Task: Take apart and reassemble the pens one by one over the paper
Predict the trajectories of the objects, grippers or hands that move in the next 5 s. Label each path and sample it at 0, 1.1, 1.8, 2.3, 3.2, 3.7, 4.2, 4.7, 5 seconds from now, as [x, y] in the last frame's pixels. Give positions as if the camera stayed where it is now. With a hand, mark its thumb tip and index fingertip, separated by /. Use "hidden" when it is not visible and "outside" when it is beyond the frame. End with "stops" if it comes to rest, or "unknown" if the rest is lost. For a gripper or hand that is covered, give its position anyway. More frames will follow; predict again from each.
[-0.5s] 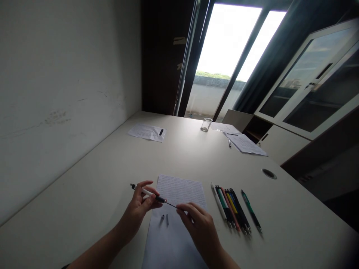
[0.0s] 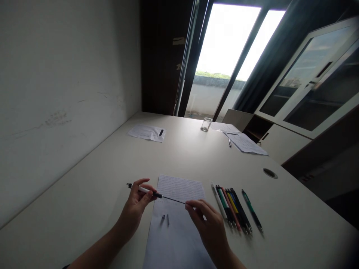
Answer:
white pen barrel: [144, 190] [143, 189] [155, 203] [156, 202] [156, 201] [153, 199] [153, 199] [157, 205] [159, 206]
black pen grip sleeve: [158, 195] [156, 193] [164, 210] [165, 209] [166, 209] [165, 206] [166, 207] [171, 213] [173, 215]
thin ink refill: [175, 200] [182, 221] [182, 226] stops
small translucent pen collar: hidden hidden hidden hidden [170, 210] [186, 214] [184, 224] stops
left hand: [151, 191]/[149, 182] [150, 189]/[147, 180] [158, 208]/[166, 197] [158, 208]/[166, 196] [161, 206]/[165, 194] [159, 204]/[162, 192] [160, 204]/[160, 192] [164, 209]/[163, 193] [165, 213]/[165, 195]
right hand: [190, 207]/[187, 206] [181, 243]/[178, 247] [191, 234]/[183, 236] [186, 223]/[180, 224] [170, 213]/[168, 211] [186, 216]/[186, 217] [185, 224]/[185, 221] [180, 220]/[179, 215] [178, 220]/[176, 219]

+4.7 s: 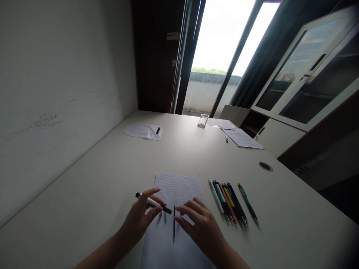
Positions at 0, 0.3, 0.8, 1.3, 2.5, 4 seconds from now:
white pen barrel: [153, 203] [155, 204] [159, 200] [151, 196] [149, 193] [161, 209]
black pen grip sleeve: [167, 210] [169, 213] [179, 205] [196, 218] [196, 220] [185, 220]
left hand: [159, 207]/[159, 191] [161, 210]/[161, 193] [156, 201]/[156, 199] [152, 198]/[153, 196] [151, 195]/[151, 192] [160, 209]/[161, 209]
right hand: [177, 216]/[176, 212] [175, 217]/[173, 216] [187, 210]/[185, 209] [204, 223]/[200, 221] [204, 224]/[202, 222] [185, 224]/[182, 213]

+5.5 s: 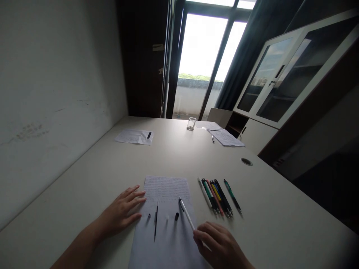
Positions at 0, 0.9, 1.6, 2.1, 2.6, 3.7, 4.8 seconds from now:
white pen barrel: [187, 214] [185, 214] [185, 214] [185, 213] [186, 212] [162, 222] [156, 209]
black pen grip sleeve: [177, 217] [177, 217] [177, 217] [177, 217] [177, 217] [177, 217] [183, 206]
right hand: [199, 237]/[194, 239] [193, 243]/[189, 239] [202, 227]/[197, 228] [193, 223]/[197, 231] [190, 221]/[191, 227] [174, 225]/[174, 223] [187, 209]/[186, 206]

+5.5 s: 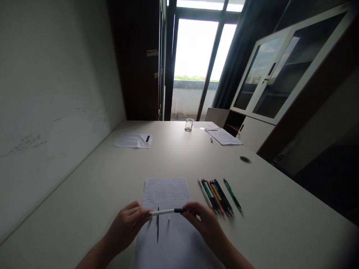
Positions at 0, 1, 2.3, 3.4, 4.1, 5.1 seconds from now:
white pen barrel: [158, 213] [154, 213] [154, 212] [152, 212] [146, 201] [146, 203]
black pen grip sleeve: [179, 211] [168, 211] [168, 210] [166, 205] [157, 192] [157, 194]
thin ink refill: [158, 223] [158, 223] [158, 223] [158, 223] [158, 223] [173, 206]
small translucent pen collar: [169, 217] [169, 217] [175, 209] [171, 202] hidden hidden
left hand: [149, 217]/[153, 214] [148, 215]/[153, 212] [148, 215]/[152, 211] [149, 216]/[152, 218] [142, 206]/[145, 209] [142, 207]/[145, 210]
right hand: [184, 213]/[184, 212] [172, 220]/[172, 217] [178, 212]/[176, 211] [173, 224]/[173, 201] [167, 227]/[161, 226] [168, 226]/[165, 230]

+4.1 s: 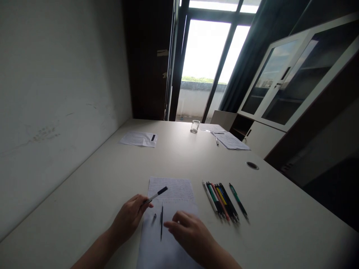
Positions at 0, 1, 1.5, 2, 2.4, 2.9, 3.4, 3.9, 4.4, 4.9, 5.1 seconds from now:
white pen barrel: [151, 199] [151, 200] [153, 204] [154, 205] [156, 207] [157, 209] [157, 209] [153, 202] stops
black pen grip sleeve: [163, 191] [163, 192] [166, 199] [167, 201] [169, 205] [171, 208] [171, 208] [166, 196] stops
thin ink refill: [162, 223] [179, 207] [187, 198] [189, 196] [182, 201] [178, 208] [175, 200] [172, 193] stops
small pen spring: [160, 217] [160, 217] [160, 217] [160, 217] [160, 217] [160, 217] [160, 217] [160, 217] [162, 216] [168, 210] [171, 207]
left hand: [147, 203]/[150, 206] [148, 204]/[150, 208] [149, 207]/[151, 211] [150, 208]/[151, 213] [151, 210]/[153, 213] [152, 211]/[155, 213] [152, 210]/[155, 212] [148, 206]/[151, 207] stops
right hand: [171, 227]/[166, 225] [173, 225]/[170, 229] [201, 198]/[199, 196] [204, 196]/[202, 194] [191, 201]/[188, 199] [181, 209]/[177, 207] [180, 208]/[181, 211] [173, 218]/[168, 217] [170, 224]/[163, 219] [170, 224]/[169, 226] [170, 225]/[169, 228]

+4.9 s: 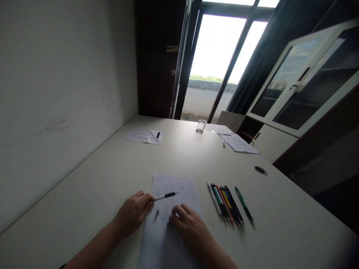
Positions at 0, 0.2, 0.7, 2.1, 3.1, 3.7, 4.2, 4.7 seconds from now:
black pen grip sleeve: [170, 195] [170, 195] [171, 197] [174, 204] [168, 196] [167, 196] [167, 196] [169, 199]
small pen spring: [172, 208] [175, 206] [183, 199] [182, 204] hidden hidden hidden hidden
metal pen tip cone: [158, 212] [158, 212] [158, 212] [158, 212] [158, 212] [158, 213] [169, 206] [180, 198]
left hand: [152, 202]/[154, 205] [151, 202]/[154, 205] [152, 203]/[155, 205] [154, 207]/[157, 209] [148, 199]/[152, 201] [147, 199]/[155, 197] [148, 199]/[154, 196] [150, 202]/[156, 199]
right hand: [172, 222]/[172, 224] [172, 223]/[172, 226] [187, 204]/[185, 204] [186, 208]/[184, 205] [170, 218]/[163, 214] [162, 215]/[159, 217] [174, 207]/[174, 210] [182, 199]/[182, 201]

